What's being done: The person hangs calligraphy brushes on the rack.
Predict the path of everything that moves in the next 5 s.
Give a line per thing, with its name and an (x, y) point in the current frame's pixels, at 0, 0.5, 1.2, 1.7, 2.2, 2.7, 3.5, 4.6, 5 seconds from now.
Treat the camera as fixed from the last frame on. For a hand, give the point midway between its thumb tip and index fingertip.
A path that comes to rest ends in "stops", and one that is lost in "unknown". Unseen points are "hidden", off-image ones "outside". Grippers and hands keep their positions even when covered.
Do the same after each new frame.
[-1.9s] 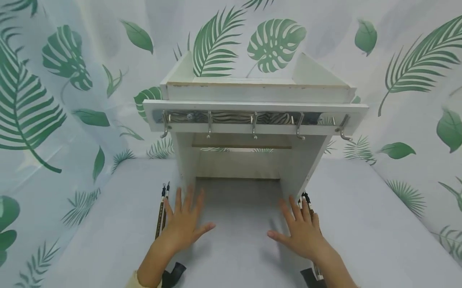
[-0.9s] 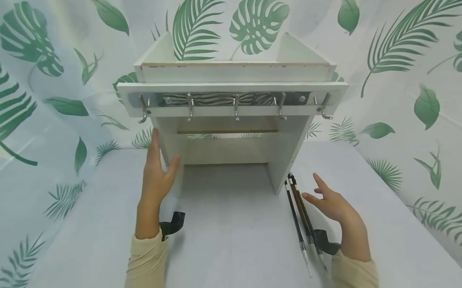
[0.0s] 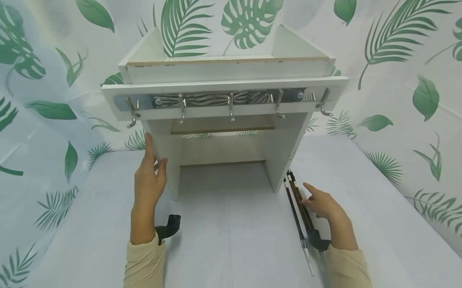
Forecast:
dark brown calligraphy brush with thick black ends: (307, 214) (305, 213) (306, 212) (309, 210) (308, 211) (309, 211) (321, 192) (331, 191) (329, 191)
right hand: (310, 192) (310, 195) (311, 196) (312, 197) (313, 199) (314, 201) (328, 170) (339, 180) (337, 179)

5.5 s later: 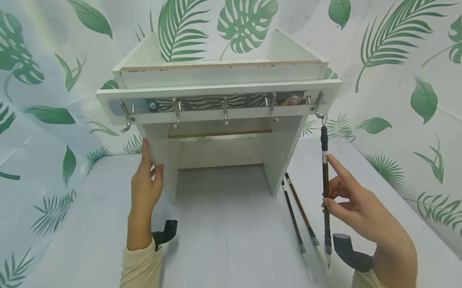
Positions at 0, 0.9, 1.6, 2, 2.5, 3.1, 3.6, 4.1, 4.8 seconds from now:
dark brown calligraphy brush with thick black ends: (326, 194) (318, 192) (294, 160) stops
right hand: (334, 181) (327, 178) (320, 175) (317, 173) (314, 174) (308, 183) (304, 190) (302, 192) (303, 194)

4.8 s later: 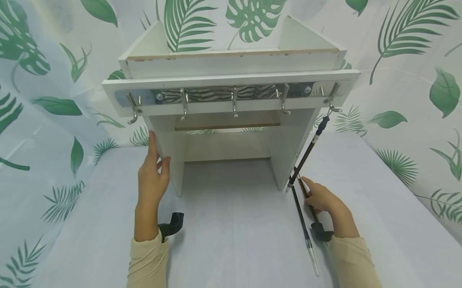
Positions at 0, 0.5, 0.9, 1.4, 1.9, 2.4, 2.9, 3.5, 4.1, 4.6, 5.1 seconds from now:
reddish-brown calligraphy brush: (312, 210) (313, 206) (316, 203) (321, 192) (323, 183) (328, 178) (335, 170) (336, 171) (334, 175) (317, 181) (303, 184)
right hand: (311, 190) (313, 187) (314, 183) (322, 169) (328, 162) (332, 159) (342, 157) (343, 160) (341, 166) (321, 170) (309, 176)

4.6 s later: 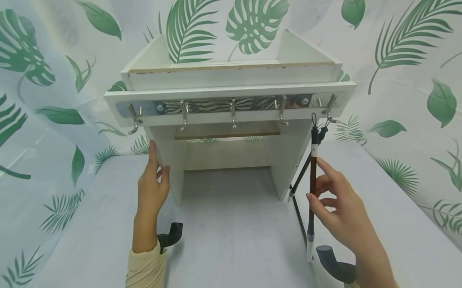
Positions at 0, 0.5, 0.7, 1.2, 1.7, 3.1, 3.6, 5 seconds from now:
reddish-brown calligraphy brush: (313, 190) (300, 193) (298, 194) (295, 194) (293, 192) (287, 192) (285, 188) (267, 168)
right hand: (320, 179) (308, 185) (306, 185) (304, 185) (300, 182) (296, 183) (293, 181) (278, 194)

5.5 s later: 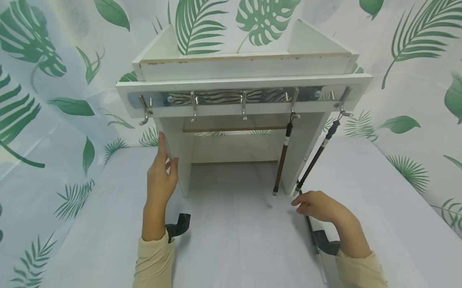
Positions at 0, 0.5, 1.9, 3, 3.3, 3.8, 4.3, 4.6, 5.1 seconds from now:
slim black calligraphy brush: (310, 226) (310, 226) (314, 213) (326, 178) (333, 173) (339, 169) (329, 169) (312, 173) (262, 176)
right hand: (302, 209) (313, 199) (316, 187) (335, 163) (341, 159) (350, 157) (336, 164) (319, 168) (280, 168)

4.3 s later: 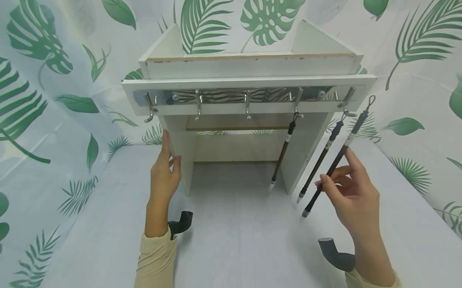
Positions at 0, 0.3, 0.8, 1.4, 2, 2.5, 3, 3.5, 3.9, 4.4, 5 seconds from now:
slim black calligraphy brush: (332, 169) (316, 172) (275, 172) (267, 178) (267, 178) (269, 177) (268, 176) (267, 177) (266, 176) stops
right hand: (339, 164) (322, 168) (283, 167) (272, 171) (275, 171) (273, 173) (274, 176) (270, 175) stops

